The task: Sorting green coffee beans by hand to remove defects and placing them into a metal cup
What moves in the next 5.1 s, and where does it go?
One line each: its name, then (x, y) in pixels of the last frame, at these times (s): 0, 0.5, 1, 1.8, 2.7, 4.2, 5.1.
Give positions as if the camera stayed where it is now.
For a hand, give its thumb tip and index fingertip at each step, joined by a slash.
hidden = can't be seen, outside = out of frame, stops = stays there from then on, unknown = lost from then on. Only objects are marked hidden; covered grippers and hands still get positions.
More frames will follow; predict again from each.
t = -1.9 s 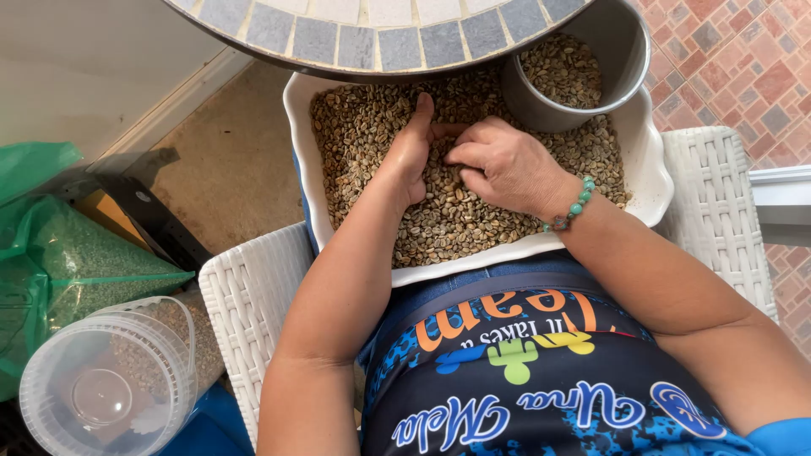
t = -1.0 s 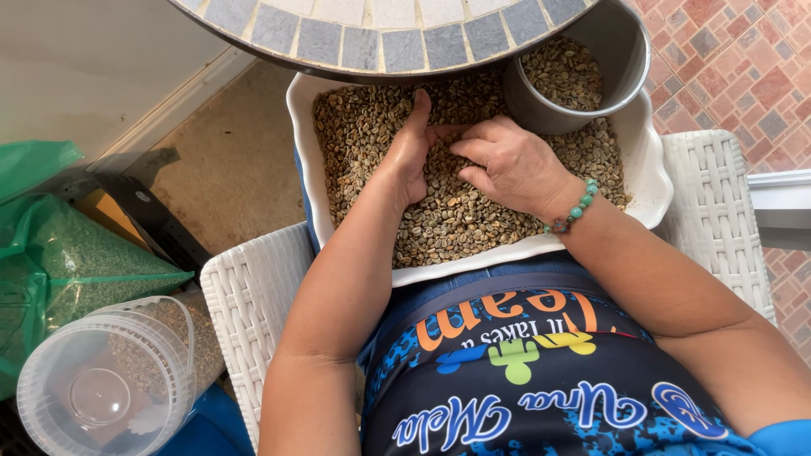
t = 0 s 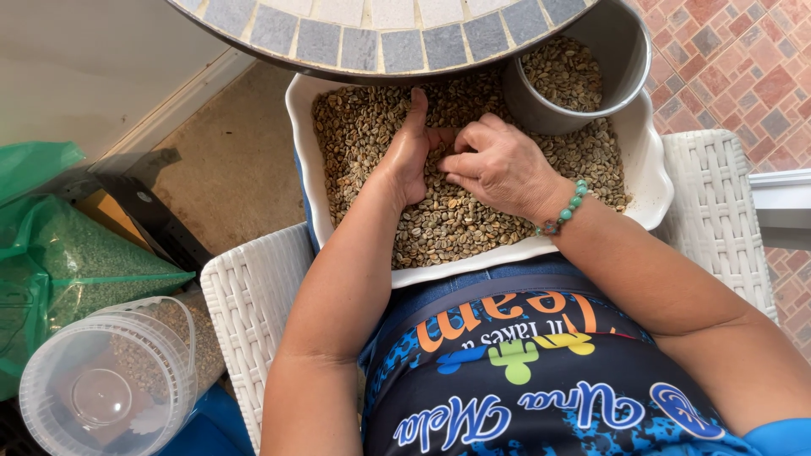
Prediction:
left hand: (415, 93)/(472, 137) (414, 92)/(473, 139) (416, 77)/(460, 135) (407, 78)/(457, 134) (396, 82)/(485, 122) (414, 90)/(506, 131) (402, 92)/(493, 127)
right hand: (442, 172)/(445, 166) (448, 172)/(443, 162) (453, 187)/(459, 179) (469, 151)/(475, 148) (490, 129)/(480, 131) (512, 158)/(505, 165) (507, 149)/(506, 153)

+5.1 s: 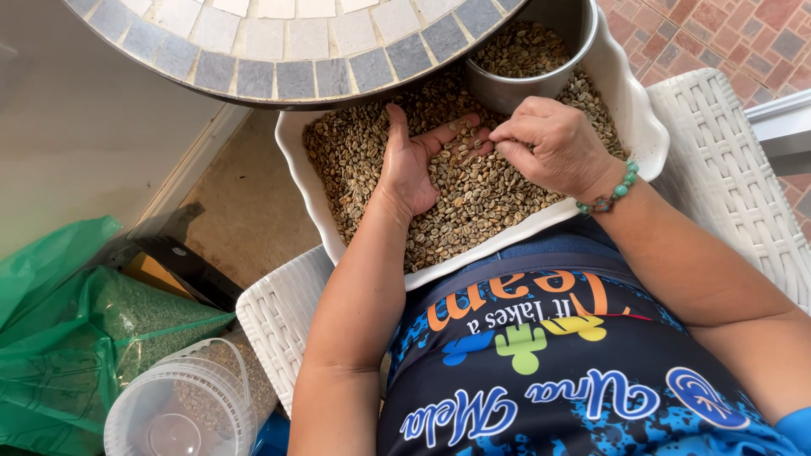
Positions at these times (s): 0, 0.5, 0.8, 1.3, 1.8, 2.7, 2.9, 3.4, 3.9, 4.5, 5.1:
left hand: (385, 107)/(478, 119) (386, 106)/(482, 117) (388, 108)/(485, 118) (387, 106)/(478, 120) (388, 100)/(472, 124) (395, 98)/(465, 124) (399, 84)/(483, 115) (391, 98)/(471, 123) (394, 89)/(484, 114) (390, 97)/(475, 122) (395, 98)/(473, 121)
right hand: (494, 137)/(493, 141) (510, 136)/(504, 139) (513, 138)/(506, 143) (564, 134)/(551, 135) (543, 183)/(525, 144) (492, 128)/(480, 122) (495, 131)/(483, 125) (489, 147)/(489, 150) (486, 166)/(481, 159) (480, 148)/(487, 154) (520, 69)/(525, 83)

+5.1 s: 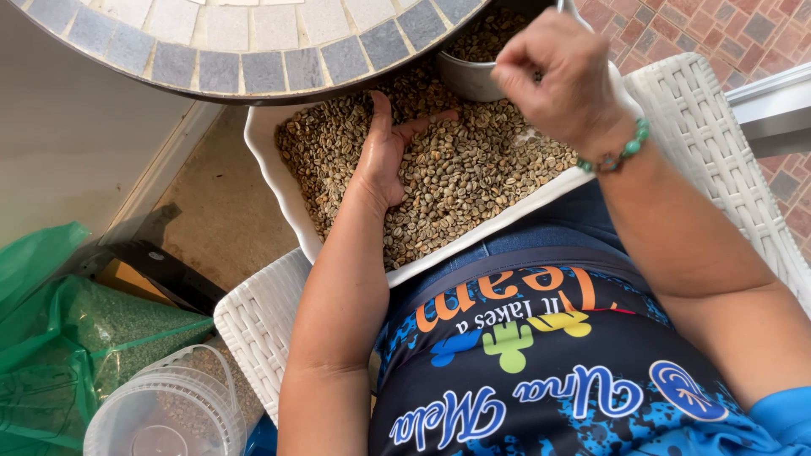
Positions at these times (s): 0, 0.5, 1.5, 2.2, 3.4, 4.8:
right hand: (503, 57)/(509, 72) (531, 64)/(547, 99) (495, 169)/(485, 160) (487, 118)/(481, 120) (461, 141)/(467, 158) (425, 161)/(434, 161)

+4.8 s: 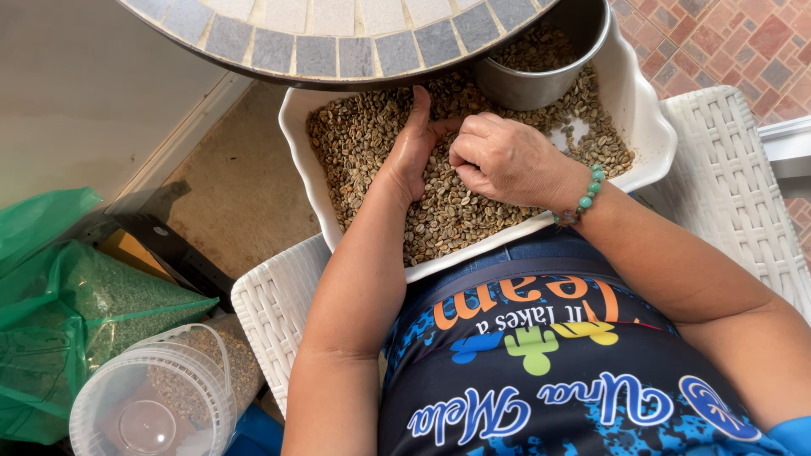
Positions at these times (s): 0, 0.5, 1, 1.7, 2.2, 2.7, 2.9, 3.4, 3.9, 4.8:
left hand: (418, 91)/(482, 121) (416, 85)/(488, 116) (417, 85)/(488, 113) (415, 77)/(487, 114) (433, 70)/(493, 113) (444, 89)/(493, 132) (422, 107)/(478, 142) (416, 71)/(474, 100) (450, 89)/(445, 95) (424, 83)/(443, 101)
right hand: (456, 162)/(465, 163) (558, 49)/(556, 68) (548, 113)/(552, 121) (515, 132)/(508, 136) (482, 166)/(485, 159) (491, 170)/(500, 174) (524, 120)/(525, 134) (603, 29)/(595, 69) (571, 113)/(561, 105) (525, 139)/(503, 139)

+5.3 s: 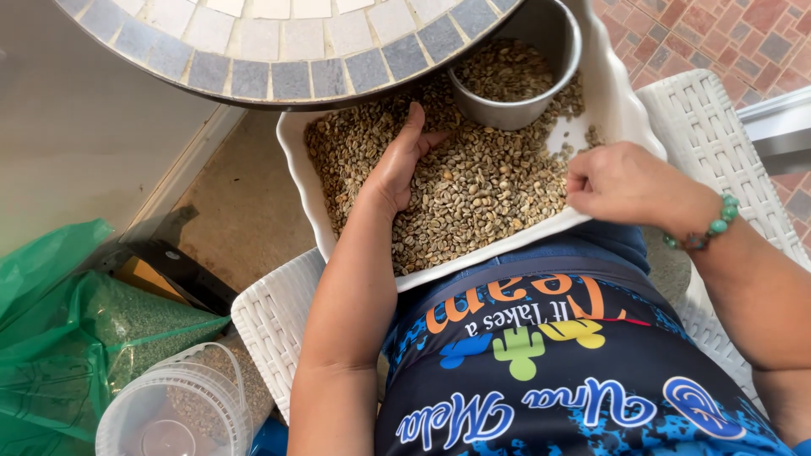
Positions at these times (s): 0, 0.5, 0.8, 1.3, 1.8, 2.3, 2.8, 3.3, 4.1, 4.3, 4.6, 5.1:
metal cup: (514, 65) (514, 65) (515, 59) (531, 63) stops
left hand: (415, 104)/(438, 120) (420, 100)/(470, 136) (420, 102)/(471, 136) (416, 98)/(468, 126) (413, 103)/(469, 134) (411, 100)/(472, 130) (412, 99)/(473, 132) (417, 97)/(486, 127) (418, 93)/(483, 123) stops
right hand: (582, 197)/(581, 206) (526, 165)/(530, 168) (507, 108)/(489, 94) (482, 170)/(480, 168) (463, 186)/(471, 187) (523, 110)/(531, 130) (513, 114)/(520, 120) (505, 166)/(496, 158) (504, 160)/(496, 159) (497, 157)/(491, 161) (481, 170)/(469, 169) (517, 145)/(506, 152)

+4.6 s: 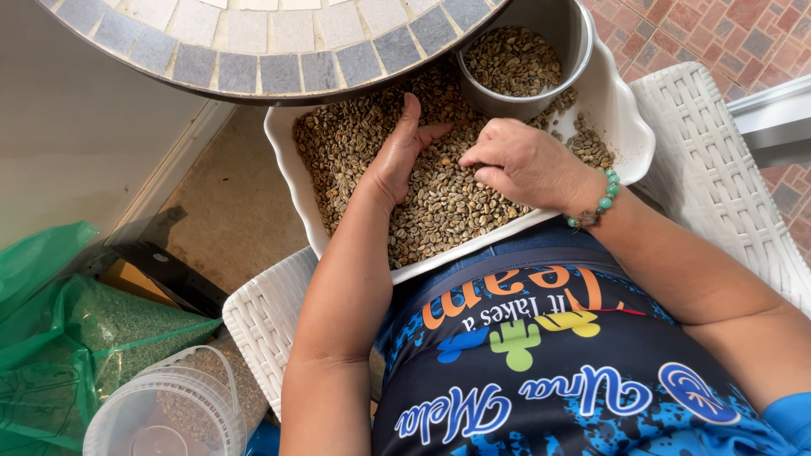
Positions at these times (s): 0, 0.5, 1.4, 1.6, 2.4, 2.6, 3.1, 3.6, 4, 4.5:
left hand: (413, 92)/(476, 122) (415, 92)/(472, 118) (423, 99)/(455, 114) (438, 97)/(453, 110) (431, 92)/(461, 133) (429, 92)/(459, 134) (429, 95)/(461, 137) (429, 89)/(465, 133) (426, 98)/(461, 139) (428, 97)/(468, 139)
right hand: (474, 165)/(462, 163) (510, 139)/(499, 146) (520, 190)/(508, 156) (524, 192)/(505, 154) (524, 191)/(514, 174) (524, 190)/(507, 172) (516, 184)/(507, 174) (500, 176)/(481, 168) (461, 170)/(455, 171) (457, 178)/(457, 172)

